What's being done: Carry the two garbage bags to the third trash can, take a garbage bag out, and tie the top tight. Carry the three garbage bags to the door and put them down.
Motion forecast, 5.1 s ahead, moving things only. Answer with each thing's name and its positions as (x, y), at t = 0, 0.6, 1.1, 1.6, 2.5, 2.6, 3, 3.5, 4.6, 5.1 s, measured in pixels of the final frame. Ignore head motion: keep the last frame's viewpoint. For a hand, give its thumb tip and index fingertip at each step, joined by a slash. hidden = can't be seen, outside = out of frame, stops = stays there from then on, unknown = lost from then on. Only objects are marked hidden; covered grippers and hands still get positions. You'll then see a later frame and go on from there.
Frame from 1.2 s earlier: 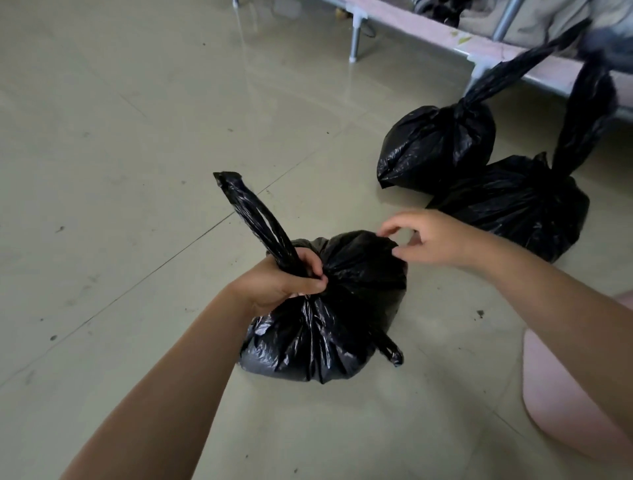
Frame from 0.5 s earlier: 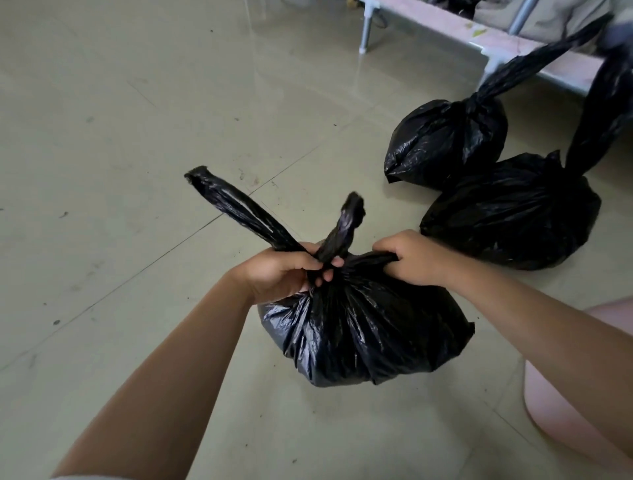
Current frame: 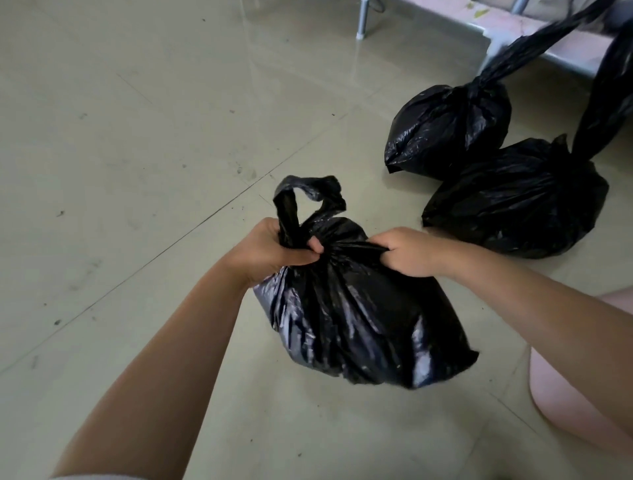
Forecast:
black garbage bag with loop handle: (361, 312) (352, 318) (341, 339) (348, 350) (349, 341) (350, 341) (357, 330) (435, 212) outside hidden
larger tied black garbage bag: (519, 198) (519, 198) (519, 198) (519, 198) (519, 198) (519, 198) (519, 198) (548, 178) (545, 33) outside
smaller tied black garbage bag: (447, 129) (447, 129) (447, 129) (447, 129) (447, 129) (447, 129) (447, 129) (447, 129) (460, 42) outside
left hand: (313, 263)/(322, 260) (297, 239)/(314, 228) (299, 259)/(308, 238) (314, 265)/(323, 256) (255, 243)/(244, 260) (263, 242)/(250, 257) (333, 138)/(327, 144) (441, 37)/(434, 48) outside unknown
right hand: (379, 255)/(364, 268) (375, 269)/(355, 278) (360, 330)/(375, 326) (340, 258)/(321, 252) (392, 275)/(380, 281) (387, 274)/(378, 280) (423, 203)/(419, 207) outside/(620, 59) outside unknown

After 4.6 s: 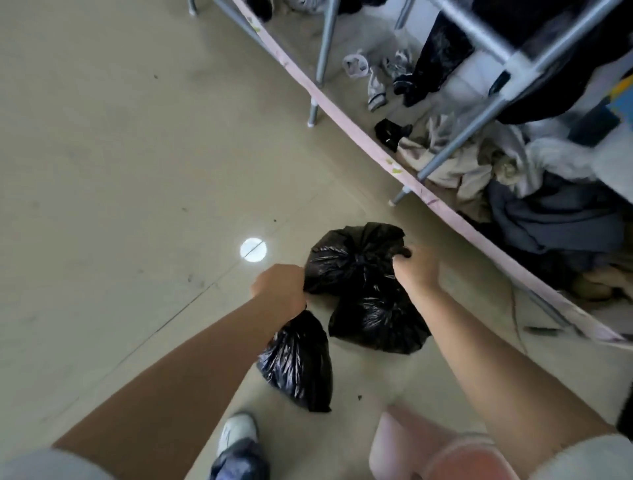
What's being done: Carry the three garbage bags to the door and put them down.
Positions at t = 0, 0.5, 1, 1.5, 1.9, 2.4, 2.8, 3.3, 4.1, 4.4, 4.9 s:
black garbage bag with loop handle: (299, 361) outside hidden outside outside outside outside outside outside outside outside
larger tied black garbage bag: (378, 319) (254, 80) outside outside outside outside outside outside outside outside outside
smaller tied black garbage bag: (351, 257) (199, 23) outside outside outside outside outside outside outside outside outside
left hand: (294, 287)/(297, 283) outside unknown
right hand: (401, 257)/(401, 268) outside unknown

